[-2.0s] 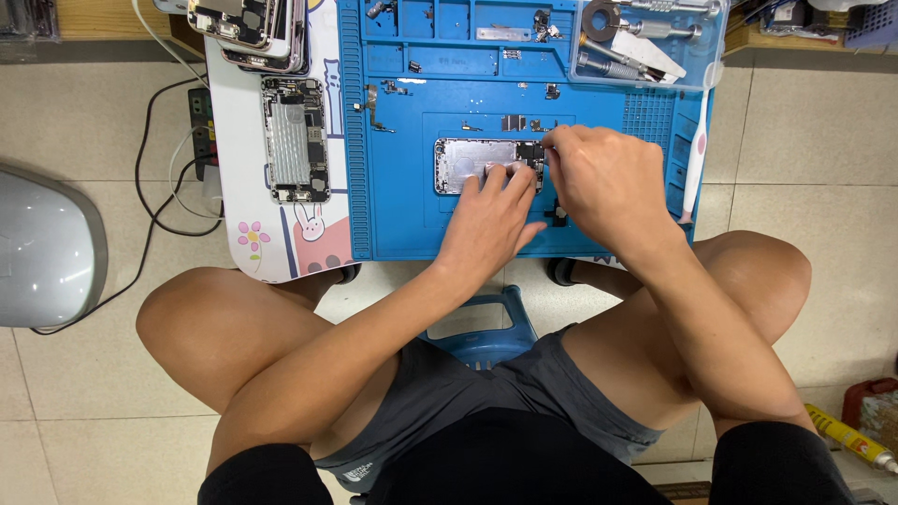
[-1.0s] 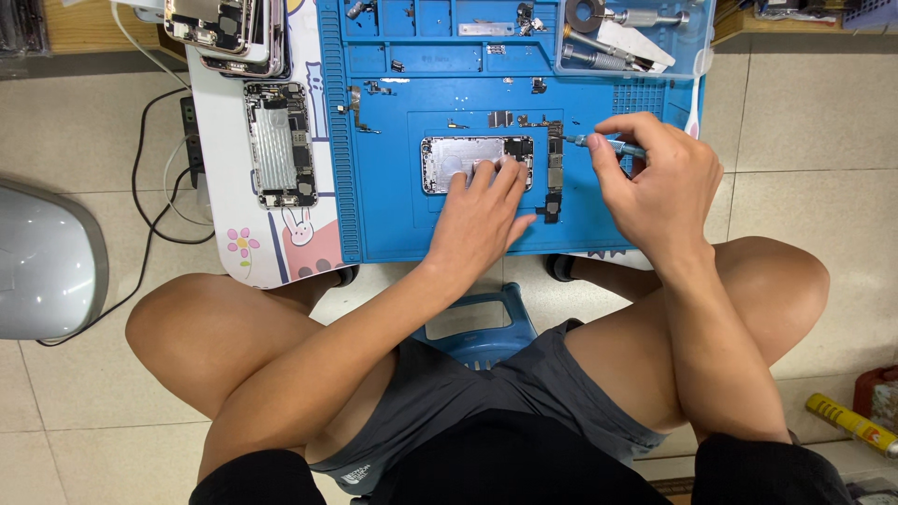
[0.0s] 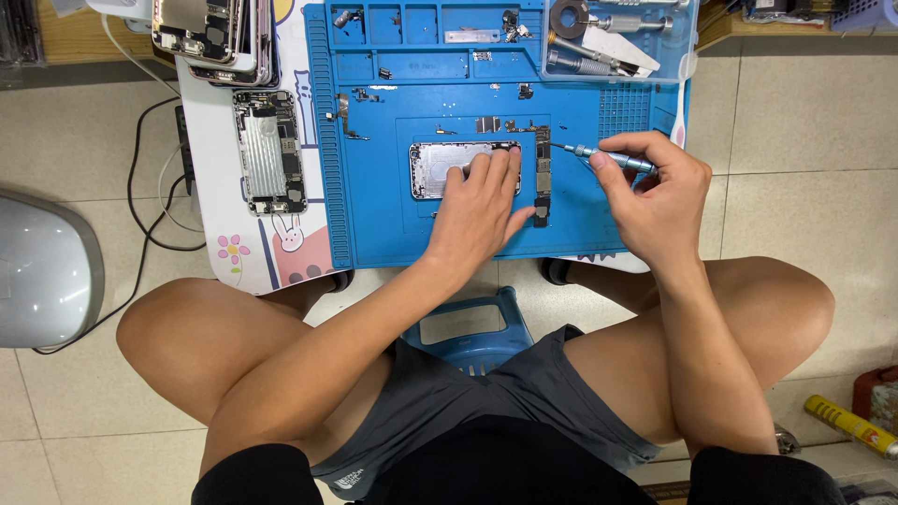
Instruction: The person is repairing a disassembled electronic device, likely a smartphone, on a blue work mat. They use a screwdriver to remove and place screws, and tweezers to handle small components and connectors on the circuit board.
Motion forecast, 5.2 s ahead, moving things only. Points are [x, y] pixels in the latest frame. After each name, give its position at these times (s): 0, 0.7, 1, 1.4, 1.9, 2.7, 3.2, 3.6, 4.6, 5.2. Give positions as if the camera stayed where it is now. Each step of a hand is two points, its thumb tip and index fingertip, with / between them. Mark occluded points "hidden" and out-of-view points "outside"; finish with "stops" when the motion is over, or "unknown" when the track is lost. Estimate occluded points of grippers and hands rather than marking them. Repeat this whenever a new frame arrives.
light blue precision screwdriver: [612, 159] [642, 141] [643, 146] [641, 147] [632, 148] [604, 140] [604, 131] [591, 118] [581, 139] [590, 133]
left hand: [536, 212]/[511, 157] [501, 214]/[502, 177] [467, 205]/[477, 204] [471, 217]/[477, 214] [479, 216]/[488, 210] [485, 180]/[481, 184] [443, 124]/[458, 132] [469, 135]/[484, 138] [489, 141]/[501, 138] [495, 141]/[510, 139]
right hand: [598, 149]/[601, 144] [661, 132]/[632, 114] [627, 133]/[611, 137] [619, 137]/[604, 141] [611, 133]/[595, 141] [578, 128]/[566, 135] [573, 128]/[567, 112] [557, 118]/[554, 111] [533, 136]/[536, 125] [548, 133]/[549, 127]

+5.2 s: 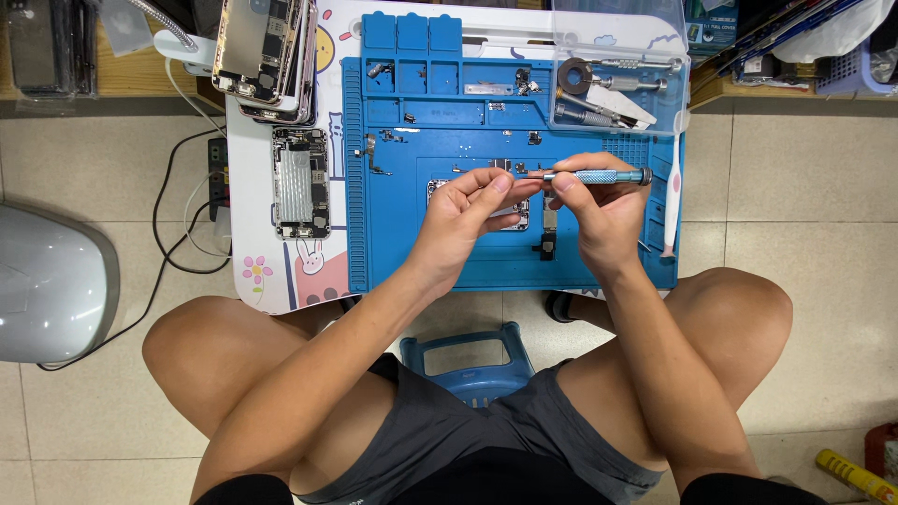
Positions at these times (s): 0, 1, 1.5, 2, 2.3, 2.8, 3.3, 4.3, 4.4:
light blue precision screwdriver: [592, 177] [563, 194] [600, 173] [595, 177] [620, 172] [605, 174] [602, 174] [614, 180] [595, 189]
left hand: [507, 180]/[519, 180] [473, 170]/[518, 161] [520, 193]/[528, 165] [532, 196]/[537, 177] [531, 203]/[537, 190] [528, 207]/[534, 197] [524, 206]/[533, 199] [516, 228]/[521, 207] [499, 244]/[505, 226]
right hand: [554, 175]/[555, 170] [523, 188]/[527, 179] [576, 165]/[567, 170] [566, 171]/[560, 173] [608, 162]/[591, 174] [585, 165]/[572, 180] [575, 167]/[567, 179] [587, 170]/[580, 184] [566, 181]/[568, 194]

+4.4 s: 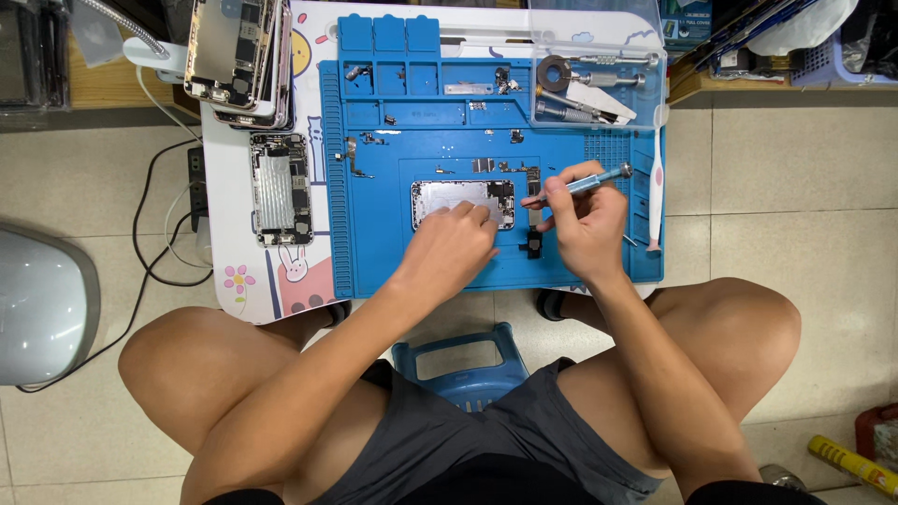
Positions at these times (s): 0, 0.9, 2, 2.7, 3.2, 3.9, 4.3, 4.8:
light blue precision screwdriver: [579, 185] [542, 196] [534, 203] [528, 198] [534, 198] [524, 194] [522, 194] hidden
left hand: [487, 245]/[492, 226] [494, 257]/[497, 213] [494, 260]/[497, 216] [494, 261]/[500, 220] stops
right hand: [550, 178]/[552, 192] [515, 196]/[525, 202] [508, 199]/[517, 205] [508, 199]/[531, 177] [529, 195]/[533, 190] [517, 190]/[518, 186] [516, 190]/[517, 183] [519, 194]/[521, 193]

